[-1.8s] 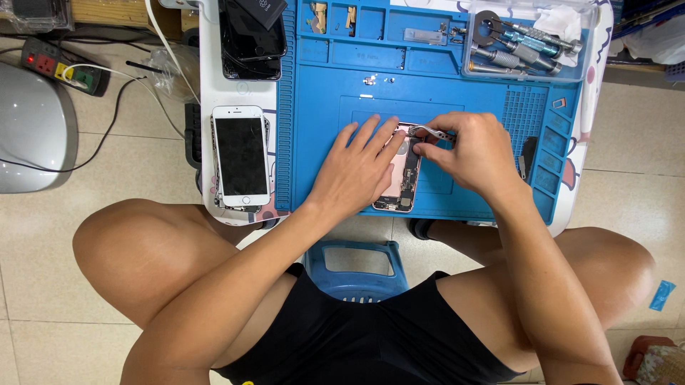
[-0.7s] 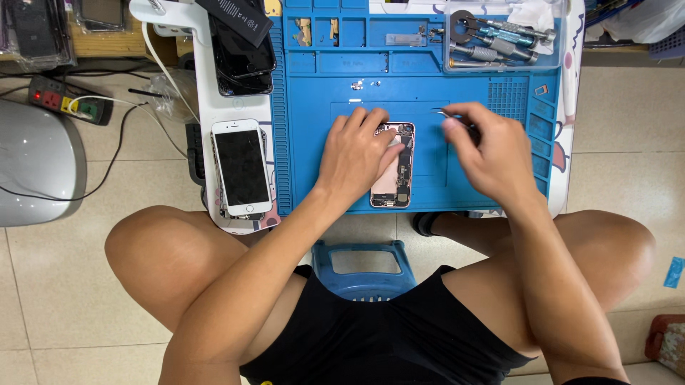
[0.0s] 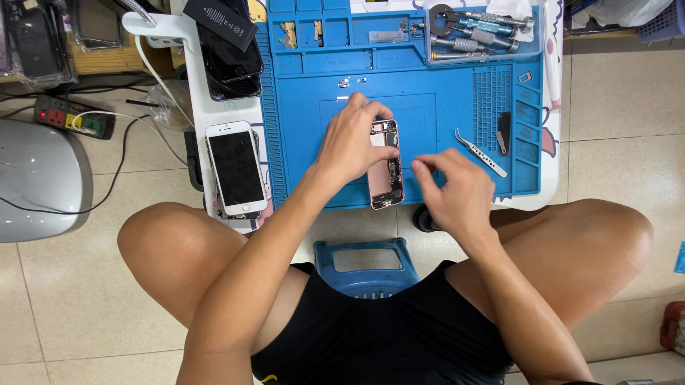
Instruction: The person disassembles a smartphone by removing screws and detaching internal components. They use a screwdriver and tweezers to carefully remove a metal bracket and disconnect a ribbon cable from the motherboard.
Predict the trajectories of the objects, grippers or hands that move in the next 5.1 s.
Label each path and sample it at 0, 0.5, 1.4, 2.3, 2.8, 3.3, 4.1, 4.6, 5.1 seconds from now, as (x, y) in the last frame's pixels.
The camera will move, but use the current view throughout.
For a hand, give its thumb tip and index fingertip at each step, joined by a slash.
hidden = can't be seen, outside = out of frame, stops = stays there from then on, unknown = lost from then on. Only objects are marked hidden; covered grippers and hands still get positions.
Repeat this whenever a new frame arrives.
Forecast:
opened pink phone chassis: (385, 164) (388, 179) (391, 213) (395, 218) (384, 212) (380, 211) (384, 213) stops
curved metal tweezers: (482, 155) (482, 155) (482, 155) (482, 155) (474, 144) (424, 190) (418, 191) (420, 191) (449, 182)
left hand: (394, 156)/(388, 120) (393, 162)/(382, 136) (388, 191)/(391, 180) (390, 188)/(394, 175) (381, 187)/(382, 165) (383, 187)/(382, 167) (386, 189)/(385, 168) (386, 190)/(390, 177) (382, 186)/(385, 176)
right hand: (412, 163)/(415, 164) (412, 171)/(406, 167) (399, 196)/(402, 202) (411, 194)/(404, 204) (472, 149)/(477, 150) (419, 188)/(418, 182) (411, 186)/(410, 186) (417, 186)/(415, 196) (454, 169)/(443, 176)

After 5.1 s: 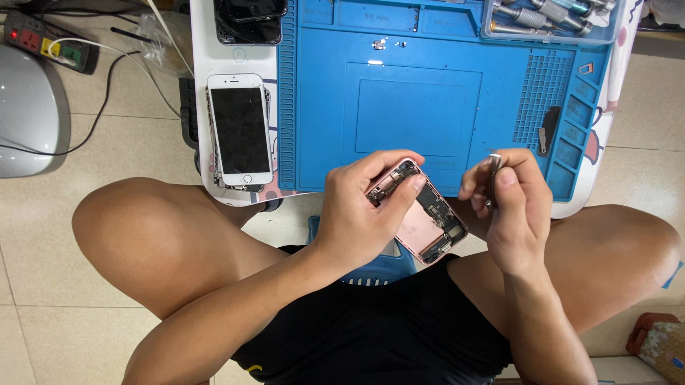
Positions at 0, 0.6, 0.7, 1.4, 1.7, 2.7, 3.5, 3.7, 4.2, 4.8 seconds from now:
opened pink phone chassis: (420, 213) (432, 206) (433, 210) (433, 208) (436, 209) (440, 208) (438, 203) (438, 204) (431, 197) (428, 196)
curved metal tweezers: (493, 182) (498, 185) (500, 185) (494, 178) (493, 180) (502, 178) (501, 171) (504, 173) (511, 171) (518, 201)
left hand: (419, 178)/(423, 167) (418, 178)/(408, 168) (428, 188)/(423, 166) (428, 195)/(426, 191) (431, 196)/(429, 194) (436, 195)/(428, 196) (435, 189)/(422, 189) (432, 189)/(422, 189) (424, 173)/(398, 150) (427, 170)/(429, 142)
right hand: (505, 168)/(486, 174) (447, 193)/(452, 196) (447, 195)/(451, 196) (438, 207)/(462, 187) (435, 204)/(462, 193) (437, 204)/(459, 195) (434, 199)/(457, 192) (436, 197)/(458, 194) (464, 180)/(467, 162) (457, 190)/(476, 200)

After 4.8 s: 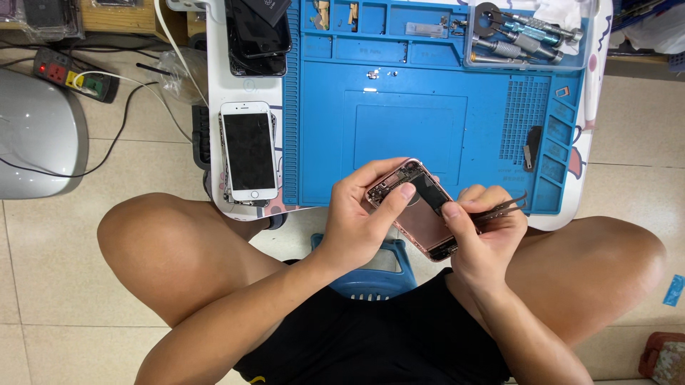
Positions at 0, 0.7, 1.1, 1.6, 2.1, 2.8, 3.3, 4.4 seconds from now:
opened pink phone chassis: (420, 210) (422, 243) (424, 245) (422, 247) (429, 244) (440, 246) (430, 237) (427, 237)
curved metal tweezers: (497, 212) (483, 224) (477, 222) (473, 225) (482, 207) (481, 189) (484, 232) (474, 215)
left hand: (415, 186)/(417, 162) (432, 211)/(446, 192) (432, 211)/(445, 197) (431, 215)/(444, 200) (428, 215)/(440, 189) (439, 226)/(442, 178) (429, 211)/(442, 202) (421, 202)/(439, 198)
right hand: (447, 205)/(465, 214) (441, 214)/(452, 207) (441, 214)/(443, 220) (442, 214)/(441, 221) (449, 203)/(445, 212) (450, 196)/(437, 201) (454, 218)/(456, 218) (446, 206)/(447, 211)

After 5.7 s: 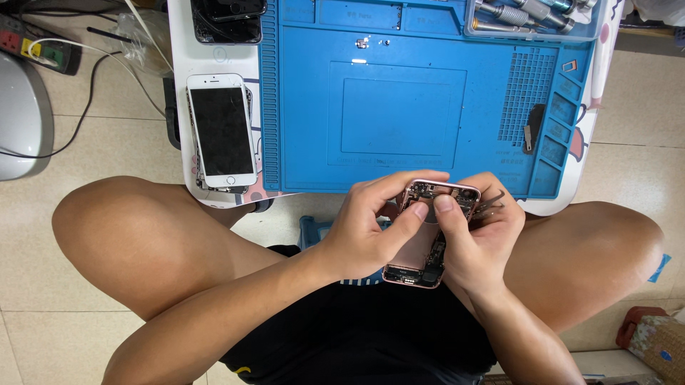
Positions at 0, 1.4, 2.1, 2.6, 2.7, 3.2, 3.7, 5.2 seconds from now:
opened pink phone chassis: (428, 233) (412, 240) (423, 237) (426, 235) (426, 234) (423, 232) (418, 213) (402, 221)
curved metal tweezers: (487, 205) (466, 179) (492, 195) (493, 208) (491, 209) (482, 209) (490, 195) (474, 189)
left hand: (426, 208)/(444, 179) (418, 216)/(442, 181) (424, 218)/(448, 179) (426, 205)/(450, 202) (428, 206)/(448, 204) (425, 203)/(443, 204) (409, 184)/(425, 174) (412, 185)/(406, 179)
right hand: (443, 193)/(449, 203) (433, 188)/(443, 179) (433, 197)/(471, 207) (433, 201)/(472, 219) (432, 202)/(469, 221) (432, 206)/(461, 218) (448, 199)/(462, 181) (422, 191)/(434, 169)

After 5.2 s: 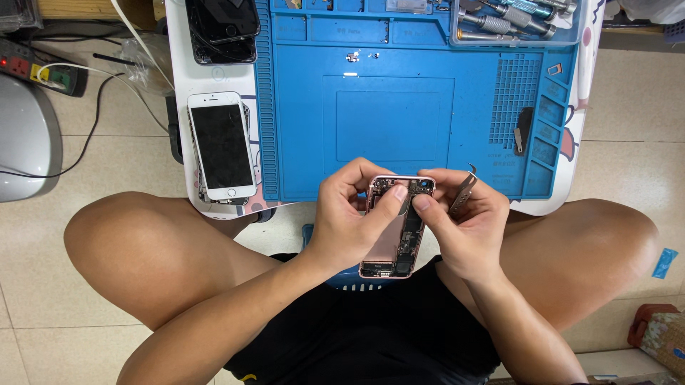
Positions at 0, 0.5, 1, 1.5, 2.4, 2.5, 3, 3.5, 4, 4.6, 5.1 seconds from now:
opened pink phone chassis: (397, 226) (407, 204) (400, 206) (409, 217) (388, 154) stops
curved metal tweezers: (463, 192) (456, 188) (456, 185) (470, 193) (503, 120) (498, 117) (493, 115) (494, 132) stops
left hand: (403, 191)/(398, 185) (410, 197)/(407, 194) (405, 194)/(409, 193) (397, 190)/(410, 186) (373, 113)/(379, 129) (372, 113)/(378, 103) (373, 113)/(372, 99) (375, 113)/(372, 102) (380, 122)/(385, 122) (377, 137)/(387, 116) (386, 153)/(395, 119)
right hand: (415, 197)/(426, 175) (420, 194)/(425, 179) (422, 193)/(426, 184) (422, 194)/(435, 187) (499, 119)/(505, 111) (493, 120)/(502, 111) (487, 118)/(499, 111) (397, 147)/(401, 132) (392, 146)/(399, 131) (392, 144)/(400, 126) (404, 139)/(401, 126)

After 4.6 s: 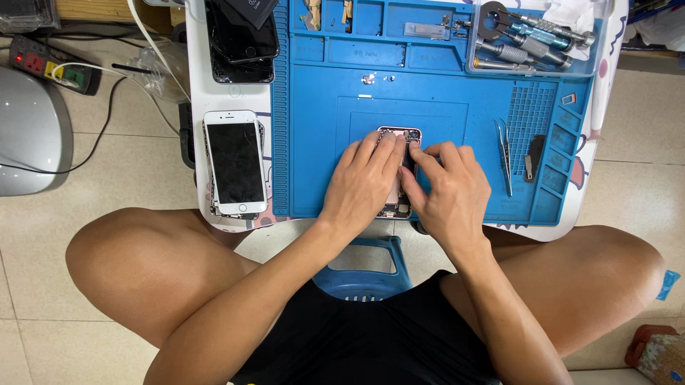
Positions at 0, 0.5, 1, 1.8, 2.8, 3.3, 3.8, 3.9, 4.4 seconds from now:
silver precision screwdriver: (554, 29) (554, 29) (554, 29) (554, 29) (554, 29) (549, 27) (607, 7) (586, 60) (513, 94)
left hand: (389, 158)/(401, 138) (397, 175)/(409, 142) (402, 177)/(411, 144) (411, 183)/(412, 144) stops
right hand: (404, 167)/(413, 149) (416, 163)/(414, 150) (415, 163)/(411, 163) (438, 148)/(434, 135) (582, 46)/(581, 40) (569, 40)/(574, 25) (653, 14)/(656, 9) (589, 53)/(593, 51) (481, 82)/(477, 92)

